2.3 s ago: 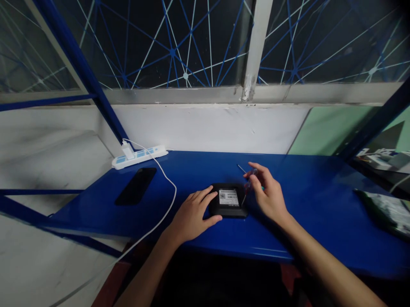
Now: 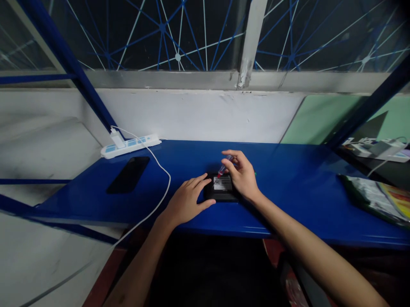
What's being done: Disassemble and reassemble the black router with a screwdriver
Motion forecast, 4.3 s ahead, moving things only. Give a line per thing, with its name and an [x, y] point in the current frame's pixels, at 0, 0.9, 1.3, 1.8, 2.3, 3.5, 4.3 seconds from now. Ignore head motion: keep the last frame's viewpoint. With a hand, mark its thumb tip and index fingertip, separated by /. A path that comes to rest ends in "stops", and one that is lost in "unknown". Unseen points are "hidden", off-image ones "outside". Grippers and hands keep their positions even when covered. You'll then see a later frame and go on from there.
small screwdriver with clear purple and red handle: [223, 169] [223, 167] [222, 168] [221, 166] [241, 156] [262, 172] [262, 172]
green and black screwdriver: [240, 159] [240, 159] [240, 159] [240, 159] [240, 159] [248, 164] [260, 158]
right hand: [224, 160]/[223, 153] [228, 159]/[224, 151] [229, 158]/[224, 150] [225, 161]/[224, 145] [241, 150]/[244, 138] [246, 169]/[248, 164] [267, 148]/[265, 144]

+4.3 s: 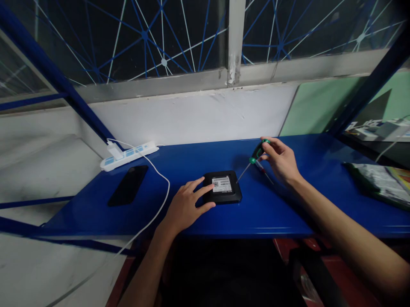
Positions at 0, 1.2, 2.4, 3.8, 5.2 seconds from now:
green and black screwdriver: [256, 156] [259, 164] [272, 196] [280, 179] hidden
left hand: [213, 202]/[213, 186] [213, 204]/[209, 185] [212, 203]/[213, 185] [213, 203]/[212, 185] [219, 209]/[221, 171]
right hand: [263, 144]/[261, 140] [261, 157]/[267, 148] [281, 204]/[274, 193] [285, 185]/[287, 180] [219, 163]/[233, 177]

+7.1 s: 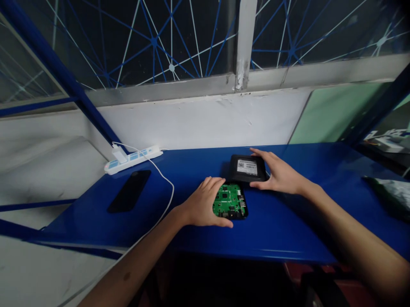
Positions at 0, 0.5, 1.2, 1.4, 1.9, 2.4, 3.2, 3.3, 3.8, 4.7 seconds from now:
black router cover with label and metal plate: [248, 169] [240, 177] [240, 184] [238, 183] [231, 173] [235, 171] [236, 171] [235, 174] [214, 150] [240, 201]
router base with green circuit board: [229, 201] [195, 194] stops
small screwdriver with clear purple and red handle: [265, 176] [265, 176] [265, 176] [265, 176] [265, 176] [265, 176] [265, 176] [265, 176] [265, 176] [272, 154]
left hand: [233, 229]/[228, 180] [192, 220]/[198, 178] [240, 206]/[245, 170] [238, 205]/[246, 169] [237, 195]/[237, 156] [236, 191]/[228, 156] [231, 188]/[229, 154] [231, 194]/[233, 156] [217, 171]/[204, 136] [243, 229]/[236, 184]
right hand: [251, 185]/[250, 150] [246, 197]/[240, 158] [243, 205]/[236, 161] [241, 205]/[238, 157] [240, 201]/[243, 152] [238, 193]/[243, 151] [240, 190]/[242, 152] [242, 194]/[240, 154] [262, 160]/[263, 156] [268, 151]/[272, 138]

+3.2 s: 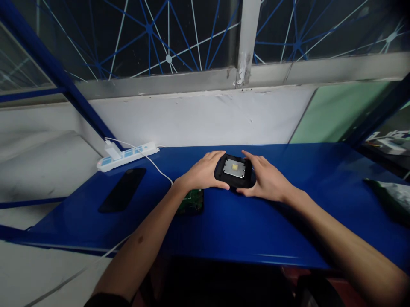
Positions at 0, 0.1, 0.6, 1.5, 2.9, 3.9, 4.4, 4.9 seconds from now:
black router cover with label and metal plate: [234, 171] [234, 174] [212, 149] [238, 202] stops
small screwdriver with clear purple and red handle: [267, 171] [267, 171] [267, 171] [272, 155] [247, 174] [247, 177] [250, 175] [251, 176]
left hand: [229, 188]/[228, 153] [229, 195]/[232, 155] [215, 171]/[202, 134] [240, 232]/[235, 184] [236, 233]/[236, 192] stops
right hand: [238, 191]/[242, 151] [240, 195]/[240, 153] [262, 160]/[262, 156] [269, 151]/[273, 137] [250, 167]/[253, 162] [251, 169]/[248, 163] [255, 166]/[249, 160] [251, 168]/[252, 163]

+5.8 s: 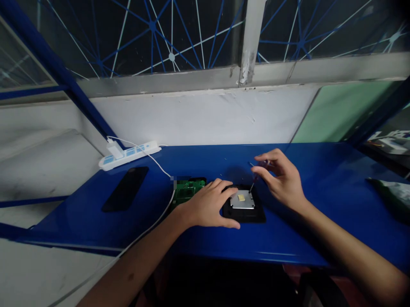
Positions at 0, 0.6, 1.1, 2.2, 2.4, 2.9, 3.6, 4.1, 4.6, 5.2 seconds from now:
small screwdriver with clear purple and red handle: [259, 173] [257, 174] [257, 174] [259, 173] [259, 172] [258, 172] [256, 173] [258, 167] [249, 166] [255, 165]
left hand: [240, 232]/[239, 192] [241, 231]/[240, 192] [240, 232]/[239, 192] [239, 234]/[238, 193] [240, 233]/[239, 193] [240, 233]/[239, 194] [240, 233]/[239, 193] [240, 234]/[239, 194] [237, 202]/[232, 183] [237, 195]/[233, 179]
right hand: [255, 168]/[257, 159] [254, 168]/[254, 161] [256, 167]/[255, 160] [263, 162]/[261, 153] [261, 164]/[259, 155] [263, 164]/[257, 153] [257, 166]/[253, 154] [266, 161]/[265, 149] [254, 164]/[257, 159] [260, 162]/[260, 155]

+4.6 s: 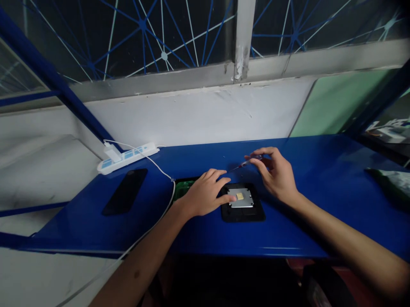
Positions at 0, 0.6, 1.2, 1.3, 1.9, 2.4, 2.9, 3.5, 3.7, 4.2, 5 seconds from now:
small screwdriver with clear purple and red handle: [247, 162] [253, 161] [254, 179] [255, 179] [255, 181] stops
left hand: [237, 199]/[232, 181] [237, 192]/[233, 176] [240, 205]/[234, 183] [241, 214]/[236, 185] [239, 232]/[237, 190] stops
right hand: [252, 160]/[255, 156] [258, 158]/[258, 150] [257, 166]/[250, 160] [257, 165]/[251, 159] [258, 171]/[250, 166] [253, 175]/[248, 164] [259, 168]/[252, 169] [262, 164]/[253, 172] [267, 177]/[259, 175] [265, 173]/[256, 174] [268, 161]/[256, 170]

